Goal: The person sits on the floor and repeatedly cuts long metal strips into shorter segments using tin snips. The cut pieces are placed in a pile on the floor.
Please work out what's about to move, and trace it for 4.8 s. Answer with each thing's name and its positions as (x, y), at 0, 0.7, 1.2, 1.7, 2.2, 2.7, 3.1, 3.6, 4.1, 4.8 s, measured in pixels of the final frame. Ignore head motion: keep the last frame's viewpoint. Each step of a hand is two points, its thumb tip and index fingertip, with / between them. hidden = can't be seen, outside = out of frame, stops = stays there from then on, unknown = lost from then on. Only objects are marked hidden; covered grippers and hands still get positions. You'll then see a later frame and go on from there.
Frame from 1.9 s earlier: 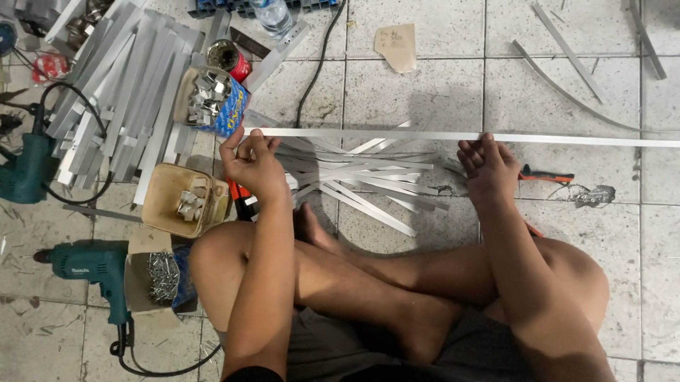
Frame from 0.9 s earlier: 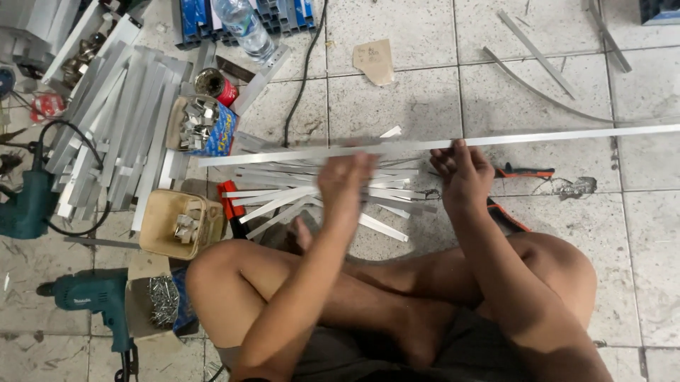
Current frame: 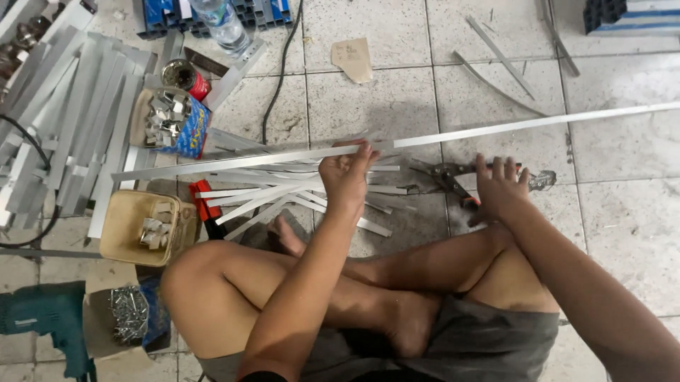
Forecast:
tin snips with orange and black handles: (455, 178) (397, 206) (386, 200) (388, 199) (422, 186) (437, 175) (450, 168) stops
long metal strip: (398, 142) (377, 131) (376, 136) (379, 137) (452, 87) (452, 87) (452, 87) (458, 88) (450, 79) (394, 100)
short metal template strip: (250, 161) (241, 165) (243, 174) (247, 180) (265, 176) (292, 181) (297, 181) (355, 173) (340, 170) (424, 126)
short metal strip: hidden hidden hidden hidden hidden (273, 183) (297, 161) stops
left hand: (369, 147)/(367, 145) (346, 136)/(345, 134) (348, 143)/(348, 141) (349, 145)/(349, 143) (359, 156)/(358, 154) (367, 167)/(369, 172) (380, 176)/(376, 185) (346, 152)/(346, 155) (337, 131)/(333, 127) (247, 135)/(257, 128)
right hand: (467, 228)/(480, 155) (405, 244)/(397, 209) (391, 236)/(383, 201) (395, 231)/(390, 204) (434, 215)/(443, 183) (425, 181)/(431, 148) (391, 171)/(390, 164) (438, 149)/(436, 147) (403, 179)/(402, 170) (518, 101)/(519, 100)

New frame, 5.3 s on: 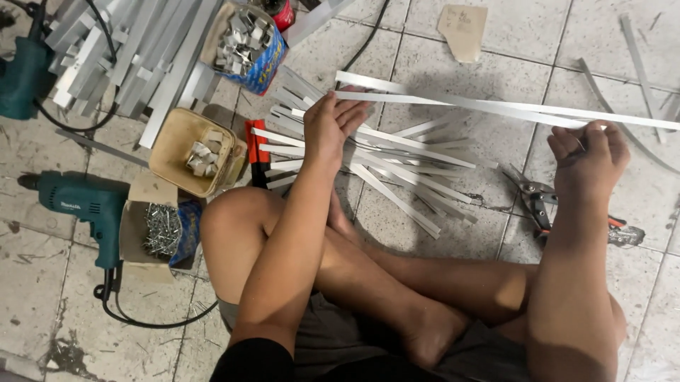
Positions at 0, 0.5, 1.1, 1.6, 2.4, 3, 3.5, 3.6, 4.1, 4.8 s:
long metal strip: (510, 106) (503, 100) (516, 112) (536, 119) (509, 115) (504, 117) (530, 120) (541, 121) (587, 123) (589, 126)
short metal template strip: (462, 103) (456, 114) (450, 111) (432, 109) (432, 107) (433, 111) (424, 111) (425, 111) (436, 111) (436, 111)
left hand: (332, 94)/(348, 93) (325, 98)/(334, 96) (337, 95)/(347, 97) (324, 93)/(336, 92) (311, 94)/(298, 92) (309, 95)/(300, 94) (305, 98)/(293, 93) stops
right hand: (594, 126)/(590, 126) (574, 129)/(570, 133) (559, 129)/(548, 128) (552, 123)/(561, 115) (547, 122)/(554, 138) (551, 123)/(561, 142) (549, 125)/(559, 134) (551, 124)/(560, 135) (559, 122)/(566, 128) (554, 124)/(562, 128)

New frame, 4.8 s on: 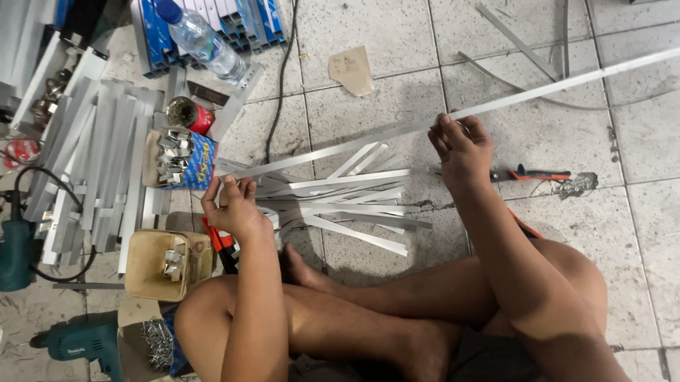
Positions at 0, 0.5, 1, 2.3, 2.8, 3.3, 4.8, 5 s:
tin snips with orange and black handles: (501, 178) (501, 178) (501, 178) (449, 164) (364, 181) (358, 177) (469, 150) (469, 150)
long metal strip: (452, 116) (443, 121) (438, 133) (326, 128) (334, 125) (346, 123) (360, 70) (360, 70)
short metal template strip: (340, 147) (319, 153) (290, 181) (186, 205) (202, 206) (214, 203) (309, 167) (296, 173)
left hand: (227, 180)/(216, 181) (250, 165)/(250, 177) (399, 149)/(395, 151) (299, 144)/(295, 143) (302, 145)/(307, 146) (314, 144)/(316, 148) (372, 156)/(383, 189) (345, 116)/(342, 135)
right hand: (445, 117)/(454, 117) (436, 123)/(448, 124) (413, 141)/(427, 146) (446, 216)/(443, 187) (370, 232)/(380, 190) (369, 227)/(370, 188) (393, 156)/(388, 147) (397, 155)/(394, 145)

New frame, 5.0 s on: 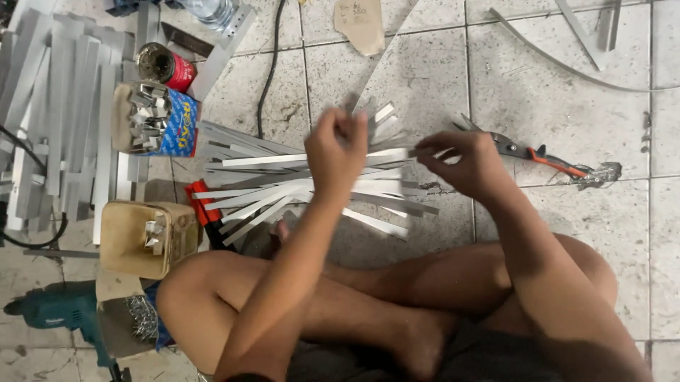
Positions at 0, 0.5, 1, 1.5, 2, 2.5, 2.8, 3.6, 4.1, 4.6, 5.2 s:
long metal strip: (385, 51) (418, 20) (442, 138) (444, 121) (439, 121) (437, 124) (442, 119) (456, 95) (452, 109) (464, 95) (464, 100)
short metal template strip: (297, 173) (426, 127) (434, 115) (419, 113) (421, 116) (417, 117) (407, 120) (378, 116) (380, 115) (381, 113) (374, 112)
left hand: (363, 111)/(356, 133) (320, 105)/(322, 103) (274, 145)/(277, 142) (276, 140)/(285, 131) (274, 139)/(280, 134) (273, 147)/(278, 138) (272, 139)/(275, 135) (250, 138)/(254, 132) (252, 136)/(259, 131) (250, 138)/(256, 132) (252, 138)/(252, 128)
right hand: (419, 159)/(416, 147) (525, 91)/(521, 95) (580, 88)/(579, 102) (556, 97)/(554, 113) (556, 98)/(559, 104) (552, 95)/(552, 111) (535, 102)/(535, 107) (506, 102)/(508, 93) (506, 100)/(511, 106) (512, 97)/(515, 103) (515, 93)/(532, 93)

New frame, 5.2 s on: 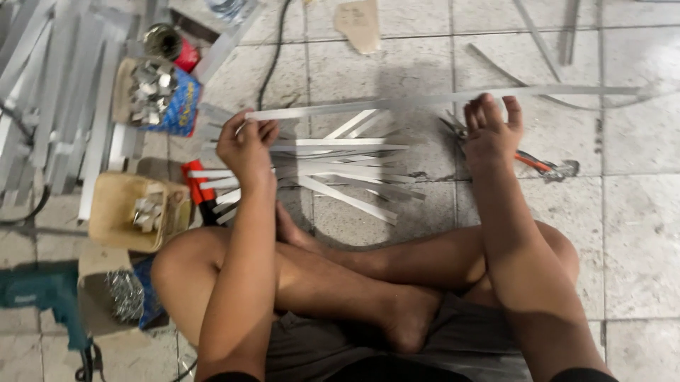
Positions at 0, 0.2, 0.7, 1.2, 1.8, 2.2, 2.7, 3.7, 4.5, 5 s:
long metal strip: (446, 99) (442, 101) (430, 104) (430, 104) (434, 108) (434, 108) (437, 108) (441, 108) (435, 107) (410, 112)
short metal template strip: (367, 105) (364, 106) (358, 108) (354, 110) (348, 111) (349, 113) (351, 112) (349, 114) (344, 112) (314, 122)
left hand: (251, 122)/(252, 112) (249, 122)/(240, 111) (246, 120)/(235, 114) (235, 120)/(228, 116) (229, 123)/(221, 118) (230, 124)/(220, 121) (225, 127)/(215, 123) (224, 129)/(215, 125) (223, 127)/(214, 124) (281, 126)/(260, 130)
right hand: (489, 97)/(503, 99) (485, 97)/(491, 108) (480, 103)/(487, 120) (476, 105)/(484, 116) (472, 110)/(478, 114) (470, 109)/(483, 119) (468, 108)/(479, 116) (467, 109)/(476, 115) (465, 107)/(474, 114) (447, 110)/(456, 121)

